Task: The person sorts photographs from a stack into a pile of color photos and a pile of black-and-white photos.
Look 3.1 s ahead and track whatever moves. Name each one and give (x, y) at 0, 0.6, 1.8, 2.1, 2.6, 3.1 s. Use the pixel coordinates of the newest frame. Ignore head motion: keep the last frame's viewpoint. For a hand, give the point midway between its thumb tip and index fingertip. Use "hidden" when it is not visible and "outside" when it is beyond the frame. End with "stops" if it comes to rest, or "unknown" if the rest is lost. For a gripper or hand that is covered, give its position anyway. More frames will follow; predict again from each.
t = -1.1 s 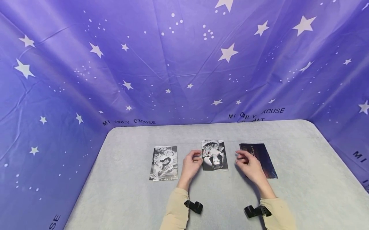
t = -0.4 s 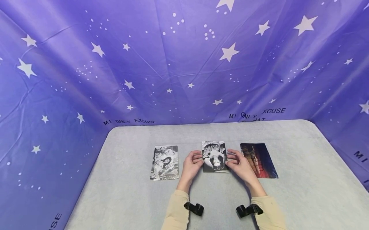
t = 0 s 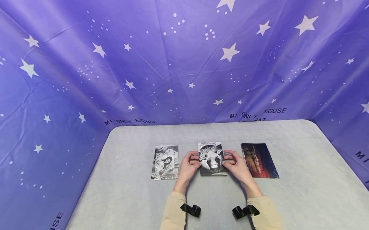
black-and-white portrait photo: (211, 158) (204, 159) (184, 162) (178, 162) (170, 163) (165, 164)
left hand: (202, 160) (195, 160) (174, 163) (169, 164) (160, 165) (154, 166)
right hand: (227, 158) (219, 159) (196, 161) (191, 162) (183, 162) (177, 163)

